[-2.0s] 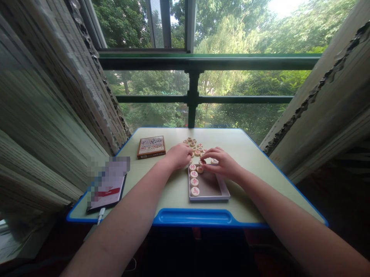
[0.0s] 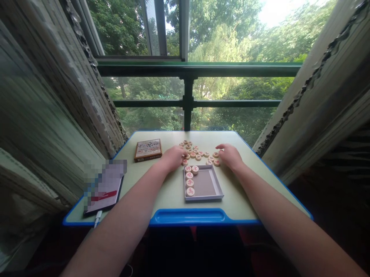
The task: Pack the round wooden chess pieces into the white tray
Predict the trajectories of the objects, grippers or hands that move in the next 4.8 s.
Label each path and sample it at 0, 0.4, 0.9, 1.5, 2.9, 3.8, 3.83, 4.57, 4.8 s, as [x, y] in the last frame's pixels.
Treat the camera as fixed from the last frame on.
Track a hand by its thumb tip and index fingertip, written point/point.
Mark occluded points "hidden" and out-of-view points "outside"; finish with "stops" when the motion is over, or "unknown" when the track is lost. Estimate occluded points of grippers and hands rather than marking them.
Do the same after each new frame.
round wooden chess piece with red character: hidden hidden hidden [199, 146] [198, 182] [196, 178] stops
left hand: [182, 156]/[187, 157] [182, 156]/[187, 157] [187, 158]/[187, 160] [189, 161]/[188, 161] [184, 158]/[185, 161] stops
right hand: [221, 151]/[215, 149] [218, 151]/[212, 150] [207, 148]/[202, 148] [198, 145]/[199, 145] [201, 182]/[202, 183] [199, 180]/[200, 180] stops

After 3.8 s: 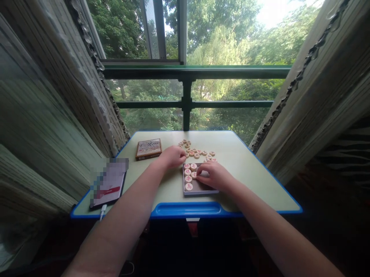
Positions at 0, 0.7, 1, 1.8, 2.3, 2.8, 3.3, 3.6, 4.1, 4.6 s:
round wooden chess piece with red character: hidden hidden hidden [213, 161] [203, 164] [196, 174] stops
left hand: [184, 158]/[185, 160] [184, 159]/[185, 162] [184, 159]/[185, 161] [184, 160]/[187, 162] [187, 161]/[192, 163] [187, 161]/[192, 164] [188, 161]/[192, 163] [187, 161]/[192, 163] [187, 161]/[192, 163] [184, 155]/[191, 153]
right hand: [197, 176]/[198, 176] [197, 175]/[198, 176] [197, 174]/[198, 175] [214, 162]/[214, 162] [204, 164]/[204, 164] [195, 176]/[196, 176] [196, 176]/[195, 175] [197, 175]/[195, 175] [197, 175]/[196, 173] [198, 174]/[198, 172]

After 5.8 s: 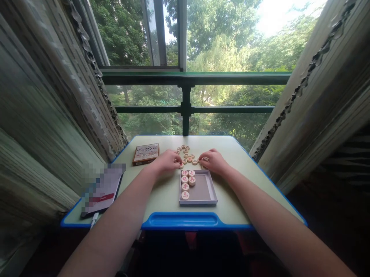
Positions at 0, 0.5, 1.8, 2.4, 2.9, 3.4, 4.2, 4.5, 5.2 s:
round wooden chess piece with red character: [201, 161] [204, 164] [193, 190] [192, 189] [193, 191] [193, 191] [193, 191] hidden hidden
round wooden chess piece with red character: hidden hidden hidden [179, 163] [184, 162] [195, 170] [198, 171] [193, 189] [192, 188]
left hand: [180, 164]/[182, 164] [183, 166]/[180, 166] [180, 167]/[180, 165] [180, 165]/[179, 163] [186, 165]/[184, 161] [196, 175]/[193, 169] [195, 170]/[194, 165] [187, 161]/[184, 162] [185, 161]/[184, 165]
right hand: [201, 160]/[200, 161] [204, 165]/[202, 162] [197, 193]/[203, 191] [195, 191]/[201, 191] [196, 186]/[200, 185] [197, 170]/[197, 168] [197, 175]/[196, 170] [194, 190]/[193, 185] [194, 191]/[194, 186]

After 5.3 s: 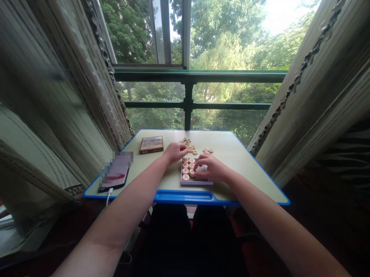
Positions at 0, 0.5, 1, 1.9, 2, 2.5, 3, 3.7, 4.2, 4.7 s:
round wooden chess piece with red character: hidden [194, 152] [191, 149] [193, 149] [196, 157] [202, 174] [201, 177] [197, 178] [195, 179] [194, 179]
left hand: [187, 150]/[186, 154] [178, 148]/[183, 146] [176, 150]/[182, 147] [181, 149]/[181, 146] [182, 149]/[182, 146] [182, 148]/[184, 147] [182, 148]/[185, 147] [182, 148]/[184, 147] [182, 147]/[185, 147] [182, 147]/[184, 144]
right hand: [194, 174]/[194, 170] [198, 160]/[196, 160] [189, 149]/[189, 149] [193, 151]/[191, 148] [196, 159]/[195, 157] [199, 176]/[203, 174] [203, 174]/[202, 174] [200, 176]/[200, 176] [198, 178]/[199, 177] [198, 178]/[199, 177]

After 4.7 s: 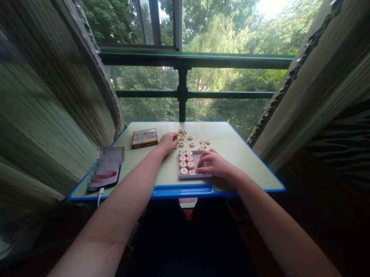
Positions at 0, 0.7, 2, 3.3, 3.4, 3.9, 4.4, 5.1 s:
round wooden chess piece with red character: [176, 145] [193, 143] [200, 153] [192, 170] stops
left hand: [177, 140]/[179, 136] [195, 141]/[194, 137] [198, 154]/[201, 148] [183, 136]/[184, 134] [180, 134]/[181, 133] [171, 137]/[172, 132] [177, 138]/[177, 134] [173, 146]/[178, 133]
right hand: [196, 171]/[197, 170] [200, 155]/[200, 154] [202, 158]/[200, 153] [195, 171]/[196, 171] [196, 171]/[197, 173] [197, 167]/[198, 170] [199, 161]/[198, 158] [201, 140]/[199, 134]

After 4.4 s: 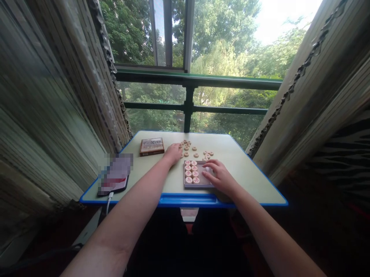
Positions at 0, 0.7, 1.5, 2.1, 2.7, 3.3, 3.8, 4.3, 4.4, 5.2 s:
round wooden chess piece with dark character: hidden hidden hidden [193, 145] [185, 142] [185, 142] [185, 144] hidden hidden hidden
left hand: [183, 149]/[182, 145] [178, 155]/[183, 143] [178, 151]/[183, 143] [183, 149]/[182, 144] [185, 145]/[184, 140] [184, 145]/[185, 140] [181, 144]/[181, 141] stops
right hand: [203, 172]/[203, 169] [205, 152]/[202, 145] [190, 144]/[186, 143] [195, 144]/[192, 143] [187, 141]/[185, 141] [186, 143]/[184, 141] [191, 142]/[187, 140] [193, 143]/[188, 144] [193, 144]/[188, 143] [189, 145]/[187, 145]

